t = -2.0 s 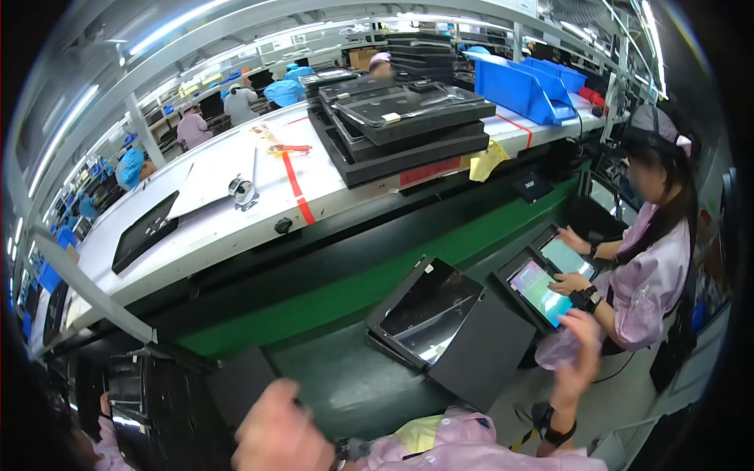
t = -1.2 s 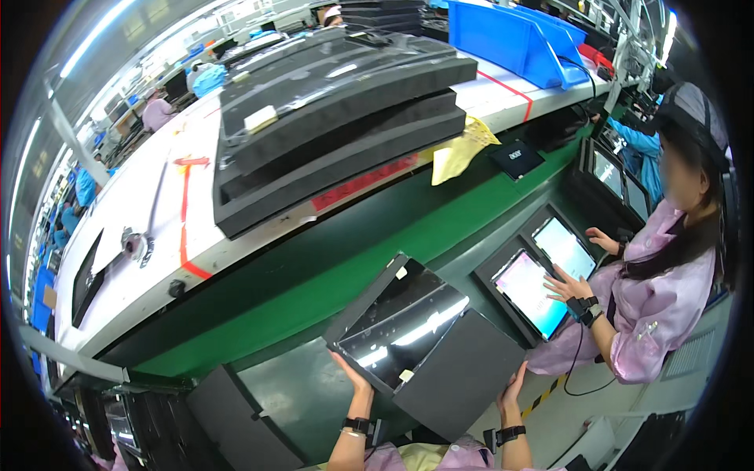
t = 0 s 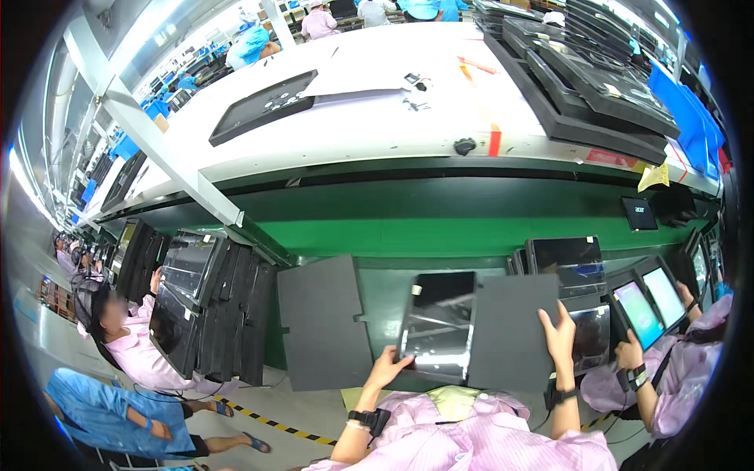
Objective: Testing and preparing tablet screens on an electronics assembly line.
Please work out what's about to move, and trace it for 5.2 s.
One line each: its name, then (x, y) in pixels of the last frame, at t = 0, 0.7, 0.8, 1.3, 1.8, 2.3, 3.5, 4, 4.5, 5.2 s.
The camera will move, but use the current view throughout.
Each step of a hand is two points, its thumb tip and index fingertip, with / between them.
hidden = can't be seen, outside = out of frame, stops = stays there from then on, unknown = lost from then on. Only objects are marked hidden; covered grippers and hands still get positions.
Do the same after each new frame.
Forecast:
tablet with clear protective film: (441, 324) (390, 306) (390, 312) (409, 325) (401, 329) (395, 307) (476, 325) (477, 338) (510, 360) (543, 331)
dark gray foam sheet: (489, 332) (383, 341) stops
stack of black foam trays holding tablets: (571, 300) (571, 300) (571, 300) (571, 300) (571, 300) (571, 300) (571, 300) (571, 300) (550, 323) (576, 323)
left hand: (411, 356)/(398, 347) (382, 327)/(362, 316) (379, 321)/(364, 311) (391, 326)/(380, 315) (384, 333)/(374, 324) (365, 321)/(351, 303) (404, 426)/(418, 316) (447, 345)/(448, 334) (483, 363)/(481, 356) (523, 331)/(521, 327)
right hand: (545, 317)/(560, 297) (406, 329)/(428, 314) (407, 324)/(427, 321) (435, 190)/(446, 155) (406, 93)/(422, 69) (451, 292)/(470, 265) (502, 308)/(500, 297) (594, 312)/(594, 312) (587, 337)/(578, 346) (603, 344)/(589, 350)

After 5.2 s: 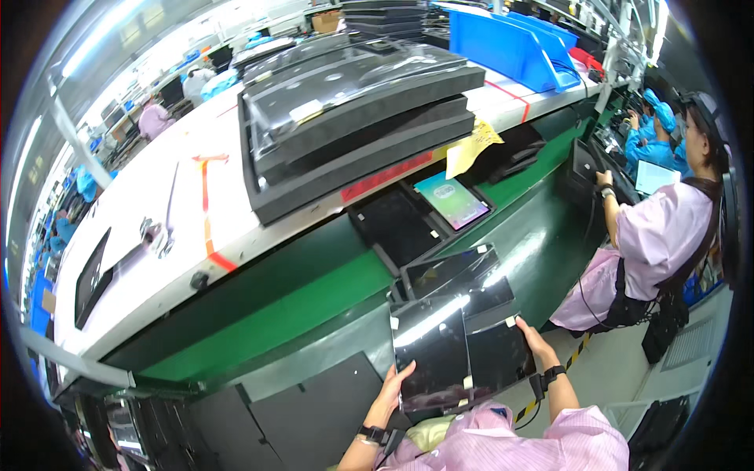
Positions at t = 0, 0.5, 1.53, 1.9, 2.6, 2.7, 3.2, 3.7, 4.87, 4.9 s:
tablet with clear protective film: (432, 357) (367, 383) (255, 450) (267, 447) (276, 430) (276, 426) (291, 408) (276, 414) (320, 408) (321, 409)
left hand: (413, 365)/(412, 359) (356, 429)/(347, 388) outside outside outside outside outside outside/(231, 468) (280, 456)/(285, 458) (281, 460)/(283, 459)
right hand: (519, 319)/(509, 329) (401, 361)/(395, 352) (293, 427)/(298, 429) (304, 426)/(305, 428) (310, 414)/(308, 409) (312, 412)/(309, 405) (313, 408)/(313, 398) (313, 417)/(321, 389) (352, 396)/(352, 399) (355, 397)/(353, 397)

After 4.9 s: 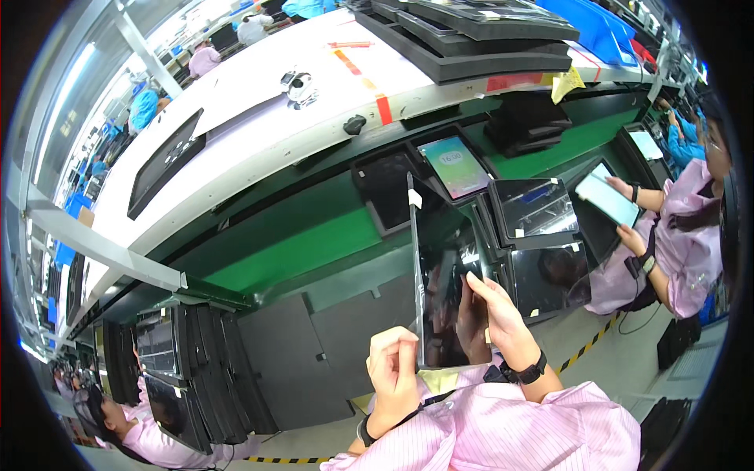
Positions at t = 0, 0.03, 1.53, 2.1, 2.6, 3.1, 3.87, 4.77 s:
tablet with clear protective film: (450, 280) (453, 280) (415, 313) (399, 322) (415, 316) (504, 239) (558, 216) (558, 231)
left hand: (407, 334)/(411, 336) (407, 339)/(409, 338) (376, 358)/(385, 346) (372, 358)/(378, 347) (378, 341)/(376, 331) (495, 281)/(487, 288) (519, 290)/(517, 281) (529, 312)/(533, 290)
right hand: (471, 277)/(469, 282) (475, 277)/(471, 279) (447, 325)/(450, 307) (569, 194)/(564, 188) (590, 84)/(590, 82) (511, 247)/(494, 247) (573, 215)/(570, 196) (573, 225)/(569, 205)

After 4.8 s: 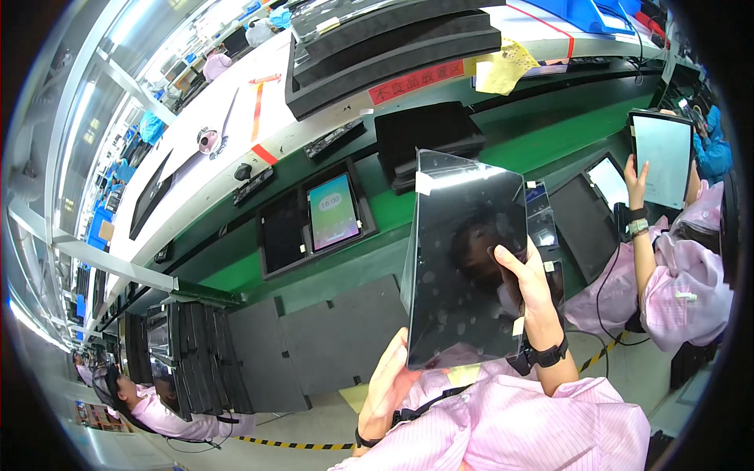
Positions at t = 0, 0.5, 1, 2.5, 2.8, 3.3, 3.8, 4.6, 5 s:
tablet with clear protective film: (468, 259) (469, 263) (472, 262) (368, 289) (330, 299) (317, 306) (349, 290) (324, 293) (329, 293)
left hand: (401, 350)/(424, 326) (402, 357)/(420, 323) (404, 355)/(424, 322) (316, 364)/(338, 338) (286, 367)/(301, 352) (269, 364)/(285, 356) (256, 378)/(246, 367) (289, 354)/(274, 327) (299, 356)/(277, 325)
right hand: (496, 251)/(501, 223) (497, 255)/(502, 228) (499, 255)/(505, 227) (399, 273)/(407, 254) (365, 282)/(374, 264) (357, 291)/(365, 277) (368, 276)/(374, 264) (362, 269)/(367, 262) (367, 270)/(371, 262)

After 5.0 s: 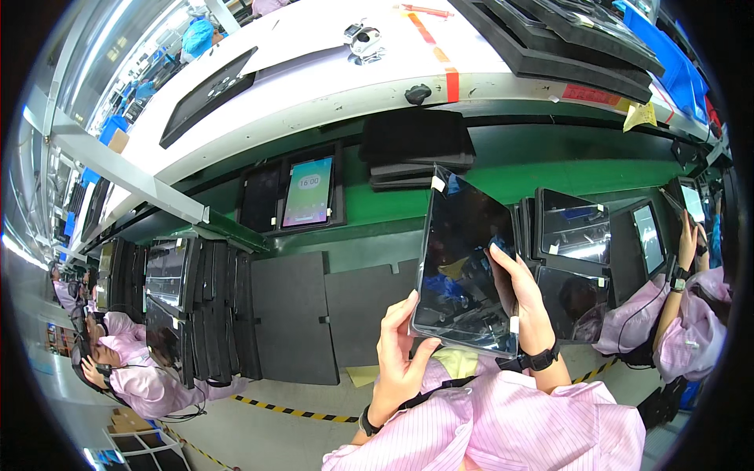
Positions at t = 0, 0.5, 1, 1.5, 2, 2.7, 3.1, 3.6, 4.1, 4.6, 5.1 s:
tablet with clear protective film: (467, 266) (471, 266) (477, 257) (485, 253) (485, 254) (486, 258) (493, 255) (496, 253) (484, 265) stops
left hand: (438, 339)/(412, 298) (435, 336)/(410, 294) (405, 325)/(407, 290) (406, 323)/(420, 293) (399, 343)/(427, 326) (401, 346)/(432, 336) (408, 346)/(416, 340) (408, 364)/(408, 362) (405, 349)/(412, 330) (400, 347)/(414, 327) (400, 348)/(418, 327)
right hand: (495, 249)/(492, 241) (502, 249)/(498, 241) (508, 247)/(510, 235) (516, 248)/(522, 227) (515, 253)/(526, 223) (515, 259)/(525, 228) (518, 259)/(531, 228) (525, 255)/(533, 229) (509, 271)/(524, 237) stops

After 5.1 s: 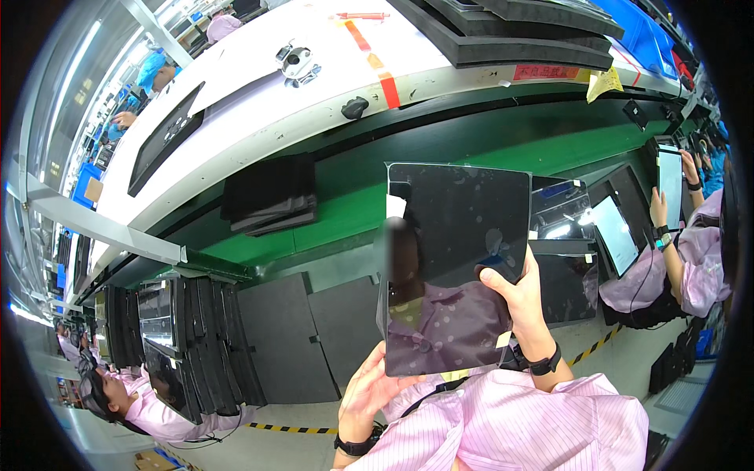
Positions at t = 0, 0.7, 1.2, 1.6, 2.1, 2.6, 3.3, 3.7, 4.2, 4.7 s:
tablet with clear protective film: (455, 268) (454, 266) (421, 274) (382, 316) (425, 372) (429, 352) (371, 297) (396, 287) (401, 273) (372, 309)
left hand: (383, 361)/(400, 337) (382, 354)/(391, 342) (334, 300)/(354, 282) (314, 286)/(341, 293) (339, 269)/(381, 303) (353, 248)/(396, 283) (380, 250)/(389, 270) (403, 260)/(404, 276) (412, 257)/(410, 273) (457, 240)/(445, 299)
right hand: (481, 275)/(494, 236) (482, 267)/(494, 232) (440, 313)/(468, 303) (465, 361)/(475, 350) (457, 267)/(451, 271) (457, 262)/(453, 270) (460, 255)/(456, 263) (480, 249)/(475, 256) (498, 219)/(492, 228) (535, 346)/(533, 342)

